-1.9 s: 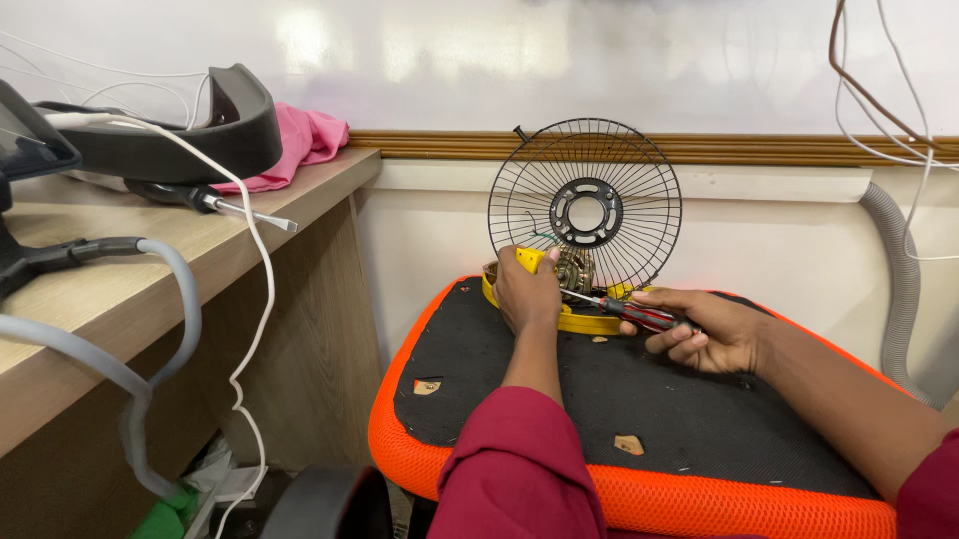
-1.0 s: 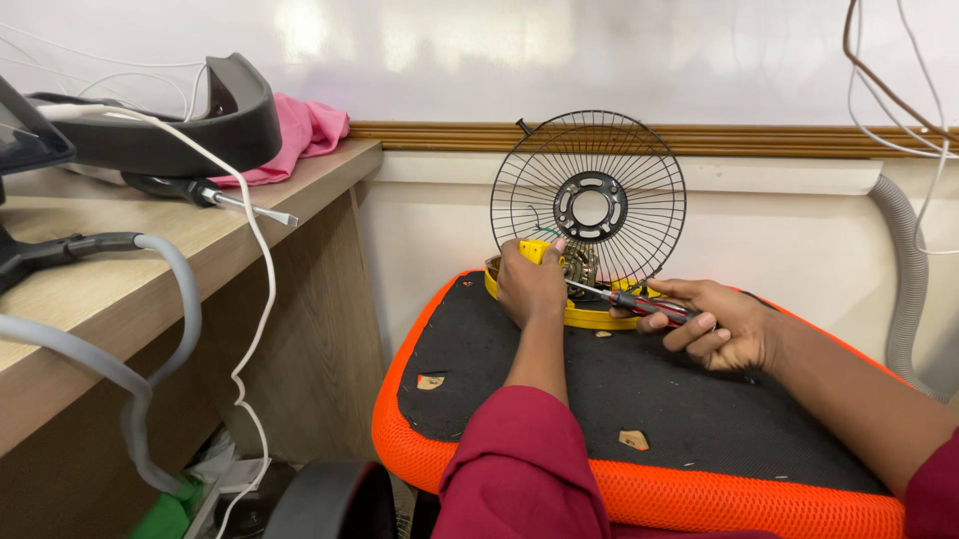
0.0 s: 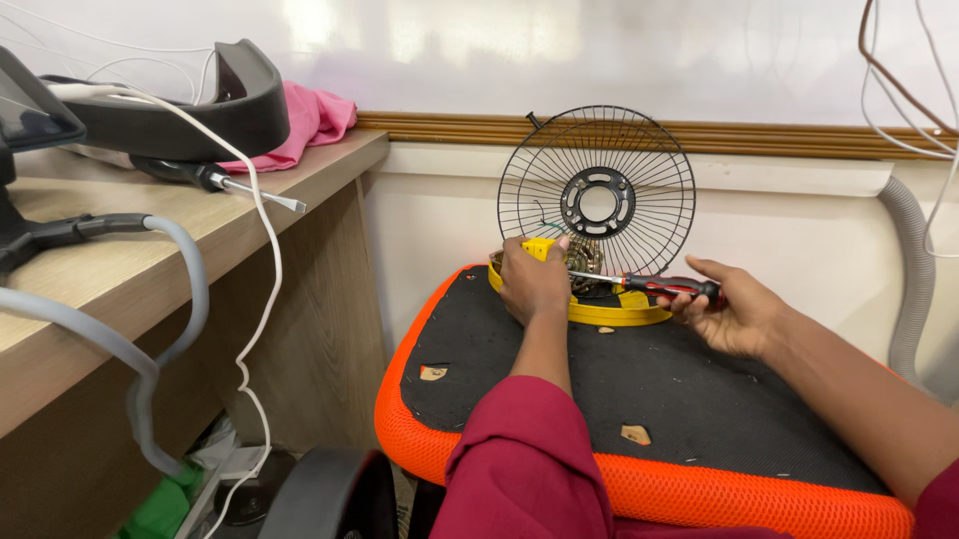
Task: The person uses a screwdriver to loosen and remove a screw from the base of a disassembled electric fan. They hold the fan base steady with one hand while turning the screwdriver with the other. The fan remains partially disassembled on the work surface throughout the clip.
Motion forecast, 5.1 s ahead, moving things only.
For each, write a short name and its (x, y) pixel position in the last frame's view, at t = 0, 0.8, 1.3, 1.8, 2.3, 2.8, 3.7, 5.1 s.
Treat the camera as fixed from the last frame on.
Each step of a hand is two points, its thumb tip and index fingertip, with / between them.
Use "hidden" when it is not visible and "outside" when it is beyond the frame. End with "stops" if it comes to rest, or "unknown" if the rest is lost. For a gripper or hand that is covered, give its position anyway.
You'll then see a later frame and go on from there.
right hand: (693, 260)/(668, 291) (686, 262)/(678, 273) (693, 262)/(688, 276) (680, 260)/(682, 284) (683, 260)/(687, 285) (683, 263)/(688, 284) (703, 248)/(688, 279) (688, 259)/(683, 289)

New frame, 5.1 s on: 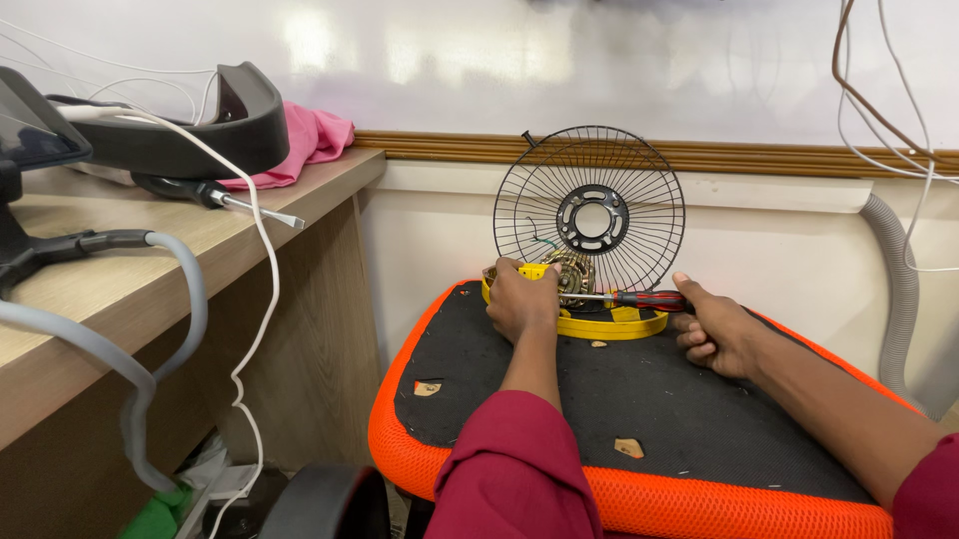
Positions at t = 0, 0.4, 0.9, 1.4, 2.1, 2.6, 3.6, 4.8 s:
red and black screwdriver: (628, 298) (625, 301) (631, 300) (631, 295) (674, 263) (670, 269) (588, 288) (626, 257)
small yellow plastic fan part: (533, 273) (532, 273) (535, 272) (536, 273) (535, 260) (524, 269) (494, 284) (539, 268)
left hand: (558, 269)/(520, 272) (555, 269)/(518, 270) (560, 269)/(521, 271) (560, 269)/(522, 271) (539, 247)/(514, 256) (494, 264)/(531, 247) (442, 317)/(496, 265) (496, 243)/(537, 264)
right hand: (680, 277)/(676, 307) (673, 277)/(656, 304) (678, 285)/(676, 305) (679, 284)/(670, 299) (739, 269)/(740, 284) (727, 274)/(728, 290) (649, 275)/(644, 278) (635, 296)/(635, 246)

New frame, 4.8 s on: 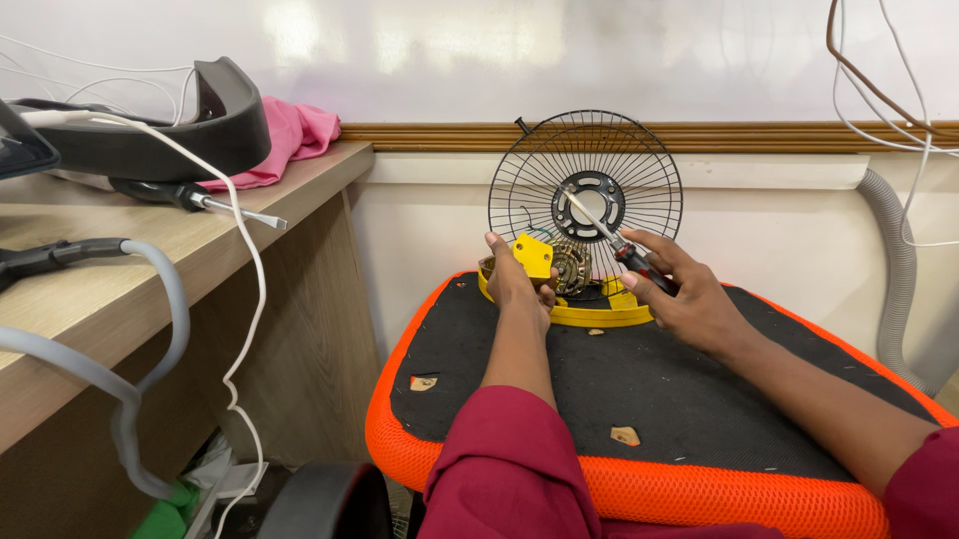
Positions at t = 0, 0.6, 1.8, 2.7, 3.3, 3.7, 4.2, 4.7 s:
red and black screwdriver: (619, 244) (593, 282) (594, 282) (616, 257) (609, 267) (605, 276) (603, 285) (618, 269)
small yellow plastic fan part: (532, 258) (543, 258) (549, 258) (548, 248) (549, 246) (535, 244) (517, 248) (535, 240)
left hand: (487, 234)/(530, 254) (504, 234)/(542, 257) (510, 234)/(547, 258) (537, 229)/(542, 243) (544, 228)/(545, 237) (505, 231)/(523, 230) (478, 236)/(510, 242) (551, 226)/(531, 220)
right hand: (628, 283)/(627, 232) (611, 316)/(597, 275) (606, 313)/(593, 271) (621, 288)/(621, 249) (612, 291)/(611, 253) (611, 298)/(601, 260) (612, 304)/(602, 272) (623, 285)/(619, 261)

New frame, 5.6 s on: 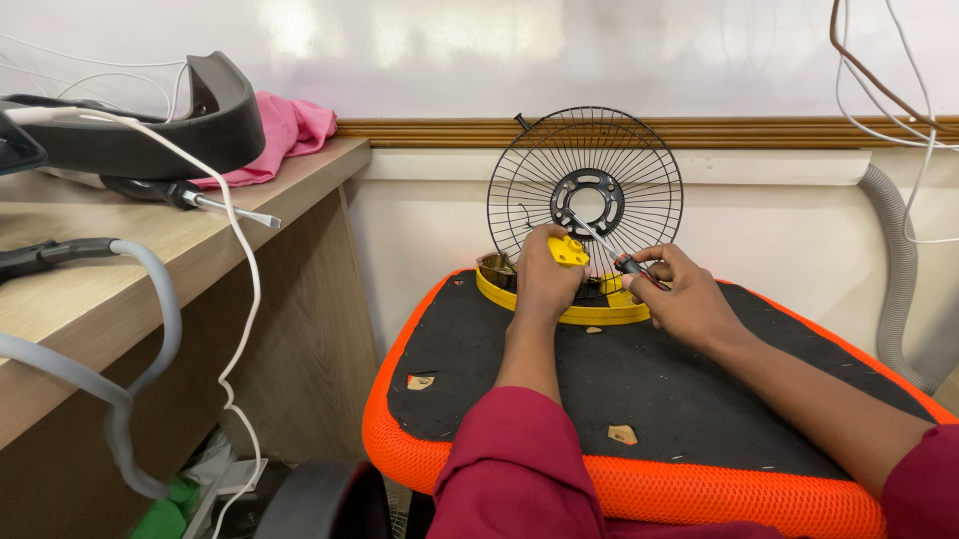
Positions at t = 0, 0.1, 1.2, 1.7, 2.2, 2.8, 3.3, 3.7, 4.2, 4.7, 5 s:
red and black screwdriver: (620, 260) (620, 260) (609, 259) (601, 268) (599, 288) (618, 299) stops
small yellow plastic fan part: (566, 252) (551, 241) (522, 243) (516, 247) (520, 261) (533, 263) stops
left hand: (589, 270)/(563, 231) (572, 247)/(543, 230) (527, 238)/(485, 230) (531, 247)/(505, 229) (538, 271)/(516, 244) (549, 273)/(524, 248) (556, 273)/(534, 247) (550, 276)/(527, 250) stops
right hand: (626, 277)/(639, 263) (629, 278)/(641, 262) (635, 285)/(635, 260) (627, 293)/(622, 266) (624, 297)/(619, 298) (634, 292)/(627, 320) (647, 290)/(627, 309) (627, 327)/(624, 322) (623, 321)/(633, 316) (622, 334)/(623, 295) (627, 327)/(624, 290)

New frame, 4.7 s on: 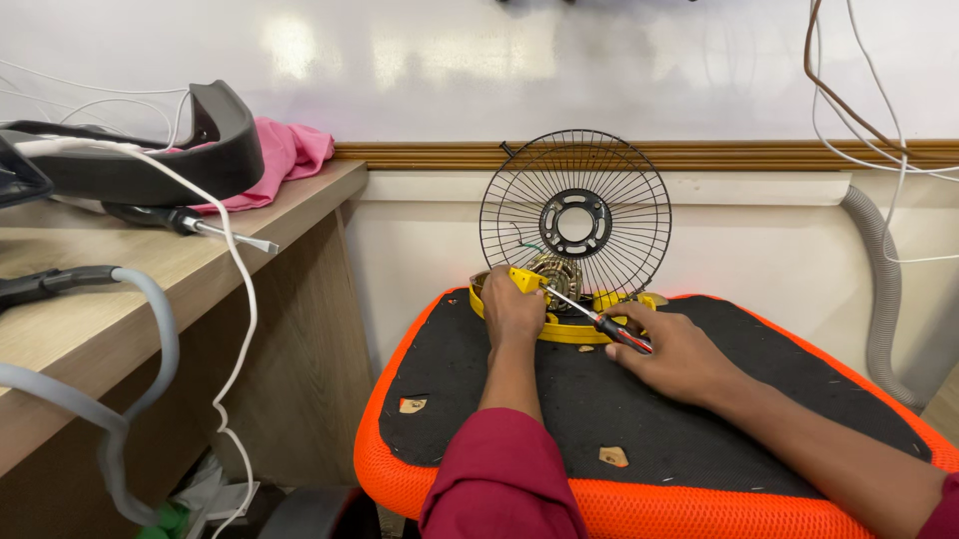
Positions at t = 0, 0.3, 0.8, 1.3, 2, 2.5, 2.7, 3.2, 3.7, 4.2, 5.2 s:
red and black screwdriver: (602, 322) (604, 320) (609, 318) (623, 320) (617, 319) (613, 322) (626, 314) (622, 327) (622, 317) (612, 316) (612, 314)
small yellow plastic fan part: (526, 280) (528, 281) (535, 280) (546, 284) (535, 282) (535, 285) (544, 281) (540, 290) (525, 279) (509, 269) (539, 277)
left hand: (538, 291)/(510, 269) (542, 293)/(514, 271) (547, 293)/(522, 267) (556, 294)/(529, 269) (547, 291)/(522, 268) (548, 294)/(521, 271) (556, 291)/(530, 267) (556, 296)/(526, 269) (536, 273)/(504, 257) (505, 257)/(498, 259) (538, 268)/(516, 257)
right hand: (610, 353)/(610, 314) (614, 346)/(611, 309) (625, 318)/(624, 333) (646, 307)/(632, 331) (636, 312)/(633, 338) (632, 322)/(625, 345) (654, 307)/(634, 326) (645, 315)/(632, 327) (629, 331)/(636, 346) (617, 334)/(625, 336) (620, 334)/(628, 333)

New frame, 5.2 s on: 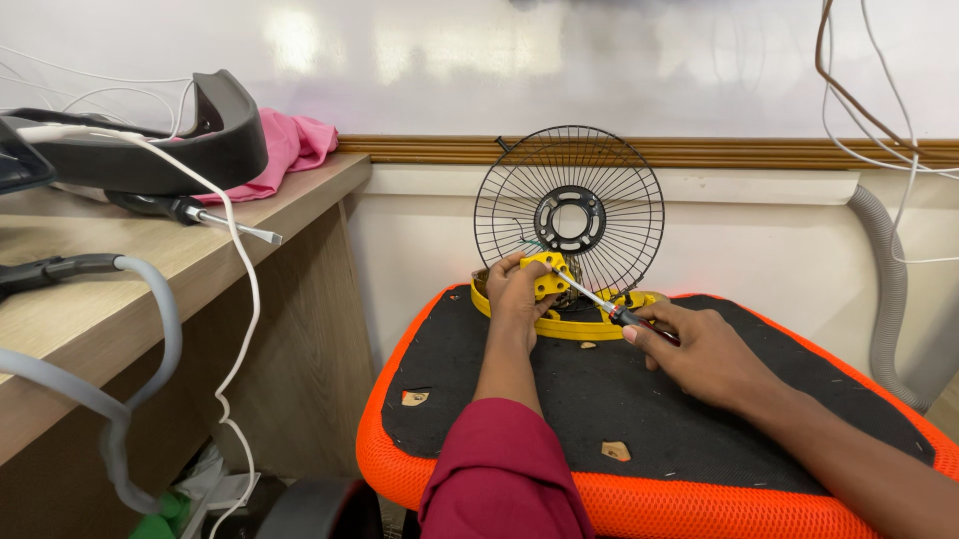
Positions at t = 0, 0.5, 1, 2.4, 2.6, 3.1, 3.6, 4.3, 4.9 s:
left hand: (545, 265)/(523, 254) (563, 261)/(539, 243) (567, 272)/(544, 240) (564, 281)/(544, 263) (569, 283)/(547, 262) stops
right hand: (626, 332)/(635, 332) (631, 327)/(638, 316) (640, 326)/(642, 305) (643, 344)/(648, 326) (640, 349)/(649, 334) (636, 346)/(646, 323) (644, 337)/(644, 334) (650, 324)/(646, 338) (648, 319)/(640, 347)

